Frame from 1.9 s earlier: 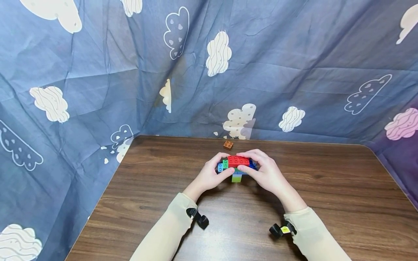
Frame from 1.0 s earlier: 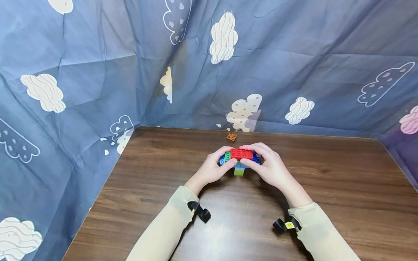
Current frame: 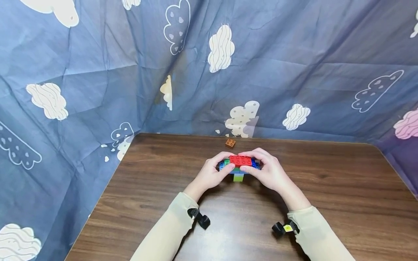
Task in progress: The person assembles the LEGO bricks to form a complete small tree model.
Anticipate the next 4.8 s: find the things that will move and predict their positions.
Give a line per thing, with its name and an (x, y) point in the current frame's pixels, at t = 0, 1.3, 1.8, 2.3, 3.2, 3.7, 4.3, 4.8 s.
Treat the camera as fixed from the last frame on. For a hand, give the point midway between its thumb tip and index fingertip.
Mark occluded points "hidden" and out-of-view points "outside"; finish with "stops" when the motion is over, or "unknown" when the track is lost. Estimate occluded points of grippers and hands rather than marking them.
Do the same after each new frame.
small orange brick: (230, 144) (230, 144) (230, 144) (230, 144) (232, 147) (231, 150) (223, 138) (231, 144)
left hand: (241, 161) (242, 161) (241, 162) (236, 144) (239, 146) (240, 150) (232, 139) (240, 145)

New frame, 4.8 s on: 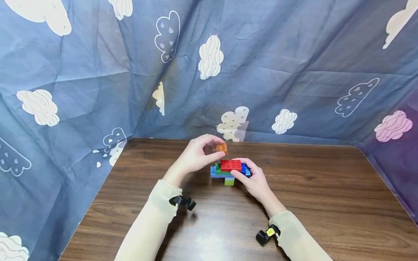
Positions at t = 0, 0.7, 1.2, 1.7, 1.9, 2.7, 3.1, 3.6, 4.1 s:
small orange brick: (221, 148) (230, 160) stops
left hand: (231, 149) (238, 161) (239, 161) (239, 162) (239, 162) (240, 163) (239, 163) (237, 162) (227, 170)

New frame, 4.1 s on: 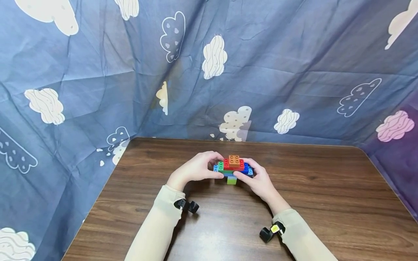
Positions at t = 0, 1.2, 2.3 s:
right hand: (243, 166) (253, 164) (252, 168)

